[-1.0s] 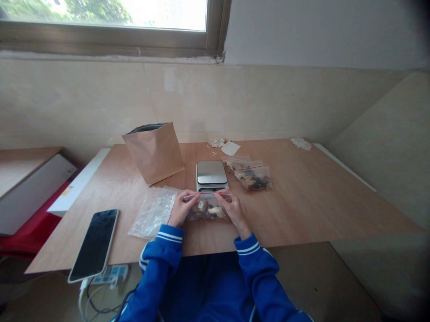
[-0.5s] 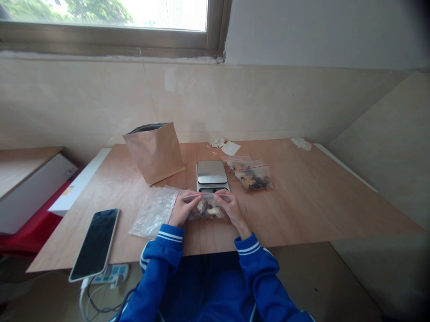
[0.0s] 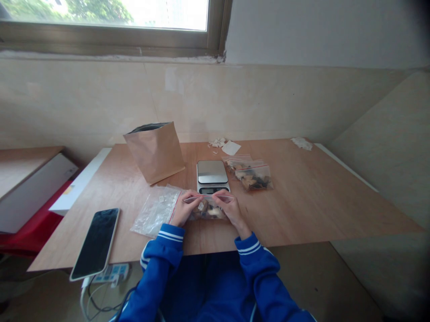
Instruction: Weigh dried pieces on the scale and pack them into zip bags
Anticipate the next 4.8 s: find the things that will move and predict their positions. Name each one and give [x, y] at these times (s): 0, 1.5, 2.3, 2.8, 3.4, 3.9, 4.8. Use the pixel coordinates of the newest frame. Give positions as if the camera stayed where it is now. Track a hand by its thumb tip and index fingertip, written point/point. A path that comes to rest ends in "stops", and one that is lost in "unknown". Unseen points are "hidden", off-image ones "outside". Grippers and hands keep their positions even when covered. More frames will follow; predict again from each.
filled clear zip bag: [206, 208] [206, 210] [206, 211] [206, 211] [206, 209] [206, 208] [254, 194]
left hand: [203, 197]/[202, 200] [206, 199]/[205, 199] [206, 199]/[206, 199] [206, 200]/[205, 202] [199, 192]/[203, 200] [184, 187]/[197, 198] [186, 187]/[202, 200]
right hand: [213, 197]/[213, 198] [210, 200]/[209, 200] [207, 200]/[207, 201] [209, 200]/[209, 202] [215, 193]/[213, 198] [226, 189]/[217, 198] [278, 176]/[272, 186]

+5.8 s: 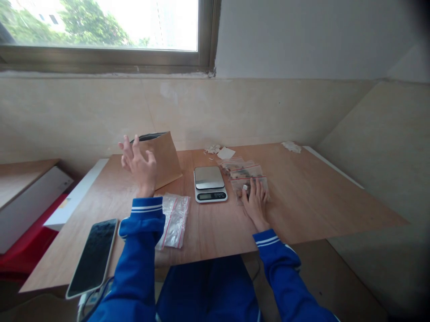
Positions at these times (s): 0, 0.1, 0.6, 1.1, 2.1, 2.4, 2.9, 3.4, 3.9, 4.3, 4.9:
kraft paper pouch with red label: [157, 161] [156, 162] [163, 179] [169, 187] [174, 188] [173, 187] [173, 186] [172, 186] [171, 183] stops
bunch of dark and tan dried pieces: hidden hidden hidden hidden hidden hidden hidden [203, 206] [218, 197] [214, 178] [214, 178]
left hand: [149, 154]/[139, 136] [151, 153]/[142, 139] [153, 178]/[140, 166] [161, 202]/[158, 196] [175, 208]/[174, 203] [171, 207]/[169, 202] [172, 204]/[170, 199] [171, 201]/[169, 196] [168, 196]/[166, 192] [163, 195]/[160, 192] [164, 195]/[161, 191]
right hand: [245, 191]/[251, 179] [245, 190]/[252, 179] [233, 196]/[228, 182] [176, 212]/[168, 210] unknown

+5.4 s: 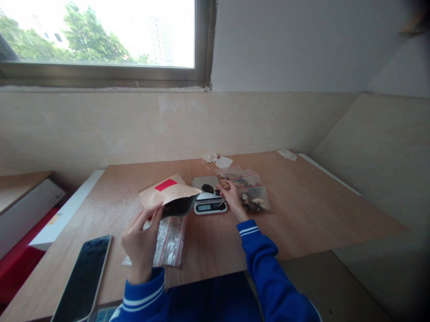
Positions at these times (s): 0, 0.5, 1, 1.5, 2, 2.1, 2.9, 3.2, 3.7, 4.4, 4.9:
small dark dried piece: hidden [217, 219] [217, 219] [216, 221] [217, 200] [214, 194] stops
left hand: [161, 209]/[159, 205] [162, 210]/[160, 206] [162, 211]/[159, 205] [160, 211]/[157, 206] [158, 212]/[155, 208] [158, 212]/[155, 208] [159, 213]/[157, 208] [162, 218]/[160, 212] [171, 219]/[170, 214] stops
right hand: [218, 184]/[220, 182] [215, 182]/[216, 183] [218, 194]/[216, 193] [218, 224]/[212, 220] [220, 205]/[216, 201] [216, 197]/[213, 195] [196, 224]/[182, 221] [178, 219]/[168, 213] [155, 208]/[152, 202] [158, 213]/[154, 207] [174, 215]/[166, 201]

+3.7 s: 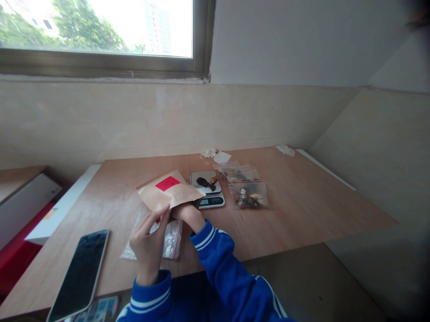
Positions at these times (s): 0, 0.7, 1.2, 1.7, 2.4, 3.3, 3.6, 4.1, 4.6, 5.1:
bunch of mixed dried slices: hidden hidden hidden hidden [200, 201] [201, 183] [202, 183] [204, 182] stops
left hand: [169, 214]/[167, 208] [171, 212]/[168, 206] [170, 213]/[167, 206] [167, 212]/[164, 205] [160, 207]/[156, 202] [158, 208]/[154, 204] stops
right hand: [152, 203]/[149, 197] [155, 207]/[151, 202] [171, 209]/[164, 196] [172, 210]/[167, 202] [206, 196]/[196, 200] [198, 179]/[198, 182] [198, 179]/[199, 182] [207, 175]/[205, 175] [218, 179]/[216, 176] [212, 176]/[208, 171]

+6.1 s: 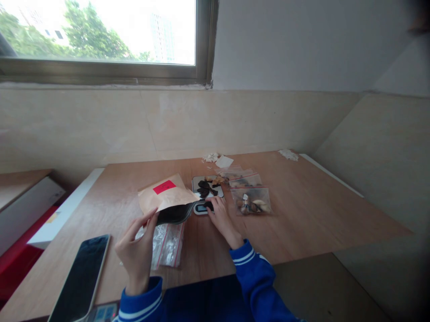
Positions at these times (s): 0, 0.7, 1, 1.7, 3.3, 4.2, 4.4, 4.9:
dark dried slice: [210, 206] [214, 203] [224, 187] [216, 186] stops
left hand: [158, 215]/[154, 210] [157, 216]/[153, 210] [157, 216]/[154, 211] [157, 216]/[154, 212] [169, 221]/[167, 215] [166, 220]/[163, 214] stops
right hand: [209, 207]/[204, 202] [211, 203]/[209, 202] [228, 186]/[228, 185] [223, 180]/[220, 176] [153, 211]/[156, 202] unknown

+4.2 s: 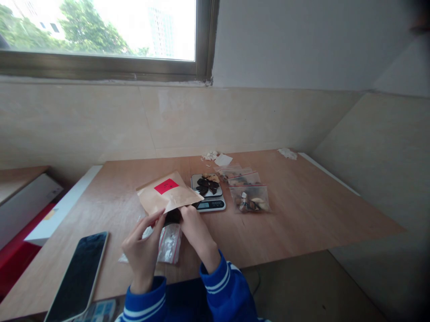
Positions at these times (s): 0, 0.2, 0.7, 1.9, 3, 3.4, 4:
brown dried slice with pale edge: hidden hidden [179, 216] hidden [179, 219] [217, 202] [198, 193]
left hand: [165, 217]/[162, 211] [163, 215]/[159, 210] [165, 216]/[161, 210] [165, 215]/[161, 210] [160, 215]/[156, 209] [158, 215]/[154, 211] [154, 216]/[151, 211]

